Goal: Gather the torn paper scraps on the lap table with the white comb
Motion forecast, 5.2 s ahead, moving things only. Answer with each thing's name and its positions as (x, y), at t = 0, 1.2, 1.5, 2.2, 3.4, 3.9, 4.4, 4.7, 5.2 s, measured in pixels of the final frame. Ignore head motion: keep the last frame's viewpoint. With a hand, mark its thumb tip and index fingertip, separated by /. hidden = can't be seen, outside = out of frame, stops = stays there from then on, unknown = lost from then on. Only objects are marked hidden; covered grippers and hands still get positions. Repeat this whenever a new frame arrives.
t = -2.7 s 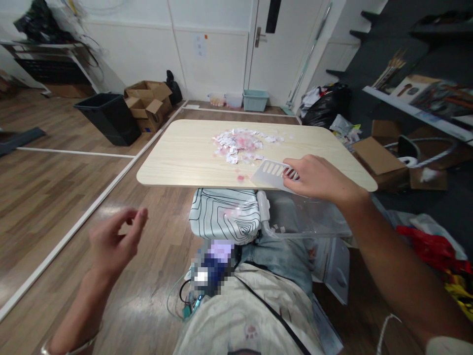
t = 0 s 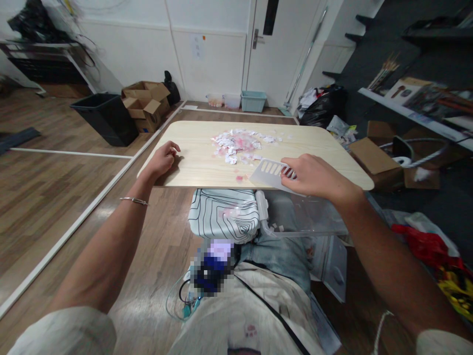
white slotted comb: (271, 175) (275, 175) (271, 176) (271, 174) (281, 186) (276, 190) (277, 189) (282, 187) (284, 188)
left hand: (175, 159)/(177, 151) (174, 162)/(166, 161) (174, 159)/(171, 160) (174, 160)/(172, 159) (174, 159)/(174, 161) (174, 158)/(174, 159) (168, 151)/(168, 150) (183, 236)/(177, 228) (219, 269)/(211, 247)
right hand: (285, 175)/(284, 177) (290, 175)/(287, 175) (284, 176)/(283, 176) (285, 176)/(283, 176) (284, 182)/(274, 181) (283, 189)/(275, 195) (282, 190)/(280, 193) (288, 189)/(287, 192) (290, 189)/(289, 192)

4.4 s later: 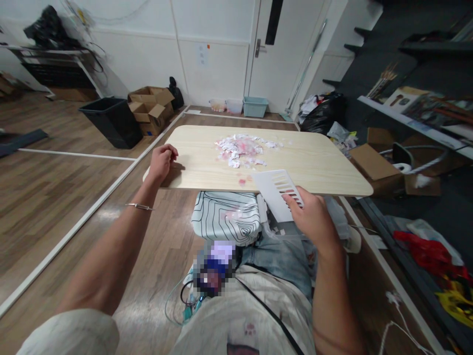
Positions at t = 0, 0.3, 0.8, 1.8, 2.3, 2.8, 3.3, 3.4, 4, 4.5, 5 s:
white slotted comb: (278, 193) (283, 192) (285, 193) (269, 186) (278, 195) (279, 197) (284, 180) (283, 177) (276, 179) (279, 178) (270, 188)
left hand: (174, 155)/(174, 153) (186, 238)/(180, 230) (220, 273)/(212, 250) (228, 261)/(216, 244) (184, 235)/(186, 229) (189, 147)/(183, 146) (191, 150)/(182, 147) (190, 150)/(182, 147) (190, 150)/(181, 147) (190, 150)/(182, 148) (190, 150)/(176, 148)
right hand: (283, 195)/(281, 197) (289, 193)/(288, 196) (291, 194)/(290, 196) (283, 192)/(268, 187) (288, 193)/(273, 185) (287, 192)/(274, 179) (291, 178)/(283, 172) (291, 178)/(286, 175) (284, 181)/(281, 185) (288, 179)/(283, 178) (277, 189)/(269, 190)

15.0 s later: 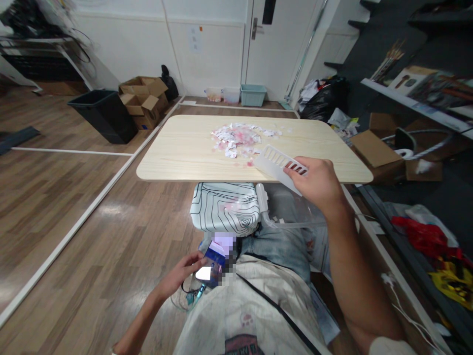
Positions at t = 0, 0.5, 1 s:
left hand: (208, 257)/(204, 266) (208, 259)/(205, 266) (202, 279)/(209, 267)

